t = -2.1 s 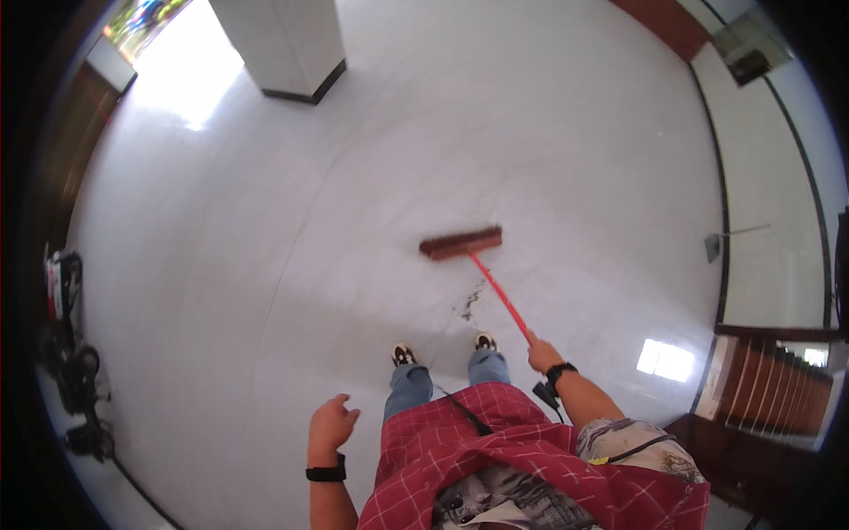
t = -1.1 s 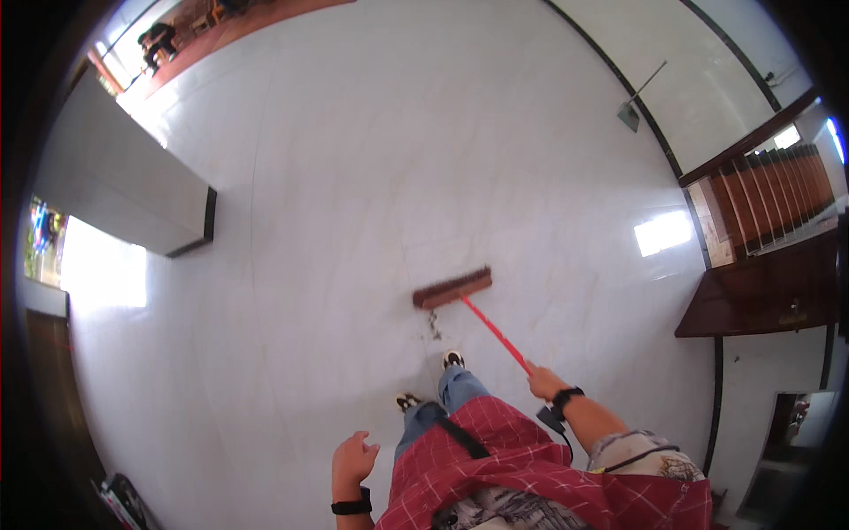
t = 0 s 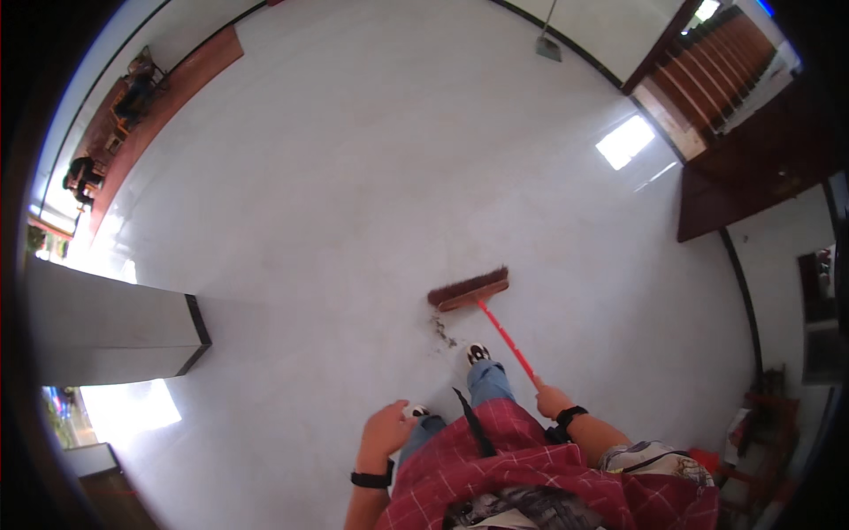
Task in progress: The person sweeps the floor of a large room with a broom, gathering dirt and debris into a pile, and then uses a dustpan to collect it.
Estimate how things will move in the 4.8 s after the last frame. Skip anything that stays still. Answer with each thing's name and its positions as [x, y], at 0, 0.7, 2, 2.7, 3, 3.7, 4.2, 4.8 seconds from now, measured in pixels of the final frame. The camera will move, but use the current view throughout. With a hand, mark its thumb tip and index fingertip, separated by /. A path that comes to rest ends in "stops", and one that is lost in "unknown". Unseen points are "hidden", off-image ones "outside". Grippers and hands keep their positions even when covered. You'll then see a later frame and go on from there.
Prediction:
push broom with red handle: [476, 298] [511, 251] [512, 243] [541, 311] [505, 342] [519, 395] [446, 355] [488, 389]
left hand: [415, 422]/[406, 407] [372, 437]/[371, 420] [301, 263]/[304, 256] [320, 254]/[331, 247] [319, 269]/[330, 262] [383, 270]/[397, 269] [448, 178]/[459, 180] [485, 239]/[494, 243]
right hand: [538, 392]/[537, 371] [523, 337]/[526, 329] [468, 345]/[485, 336] [472, 377]/[486, 371] [411, 396]/[432, 396] [424, 421]/[441, 423] [343, 340]/[357, 354] [372, 354]/[378, 360]

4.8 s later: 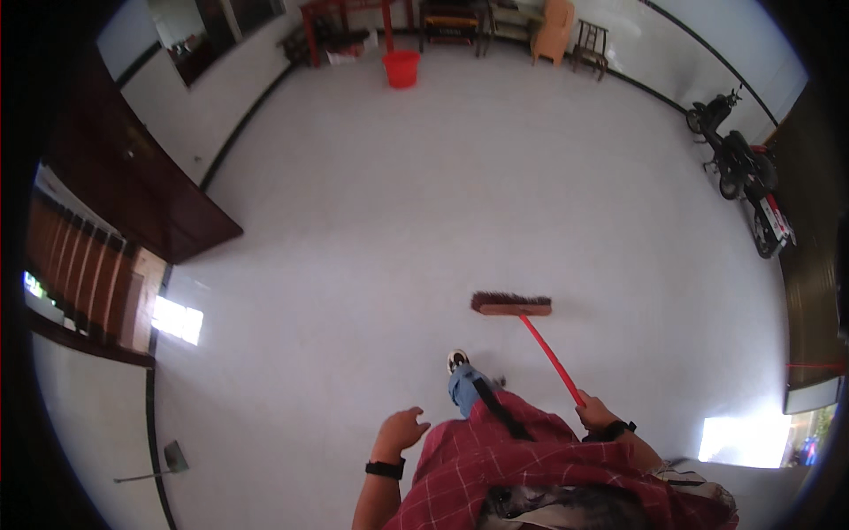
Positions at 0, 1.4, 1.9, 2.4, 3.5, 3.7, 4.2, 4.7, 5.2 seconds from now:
push broom with red handle: [520, 313] [429, 186] [360, 148] [291, 211] [172, 356] [164, 370] [155, 396] [140, 401] [181, 387]
grey-green long-handled dustpan: [174, 458] [174, 458] [174, 458] [174, 458] [174, 458] [174, 458] [174, 458] [179, 477] [184, 450]
left hand: [428, 424]/[419, 414] [334, 203]/[329, 204] [319, 199]/[313, 210] [262, 306]/[263, 323] [197, 455]/[204, 462] [153, 468]/[159, 475] [130, 495]/[134, 497] [147, 517]/[155, 523] [139, 458]/[143, 458]
right hand: [577, 406]/[576, 398] [491, 230]/[487, 223] [431, 148]/[425, 147] [321, 176]/[317, 180] [194, 309]/[195, 311] [171, 335]/[173, 336] [162, 366]/[163, 366] [155, 400]/[156, 393] [195, 444]/[200, 429]

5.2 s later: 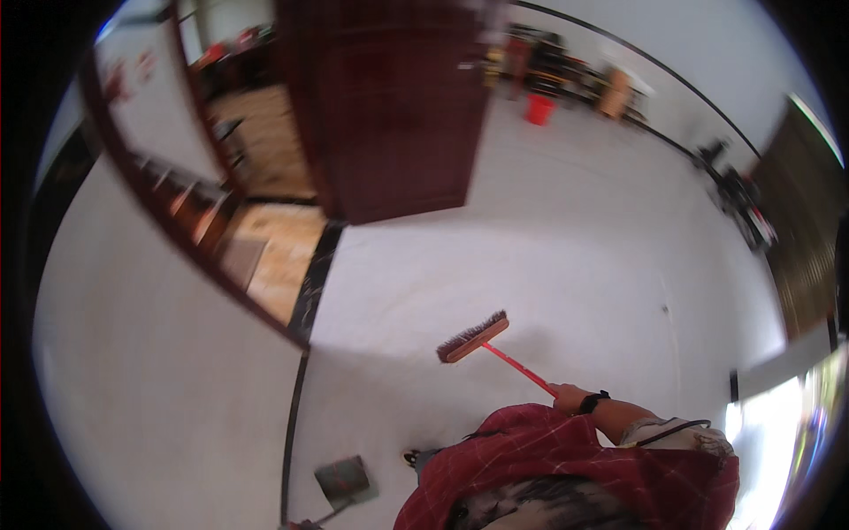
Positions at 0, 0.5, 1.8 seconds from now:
push broom with red handle: [482, 343] [509, 330] [628, 268]
grey-green long-handled dustpan: [345, 482] [329, 378] [545, 231]
left hand: [286, 524]/[292, 521] [277, 332]/[288, 340] [591, 130]/[585, 134]
right hand: [554, 403]/[547, 383] [524, 405]/[523, 393] [603, 308]/[606, 313]

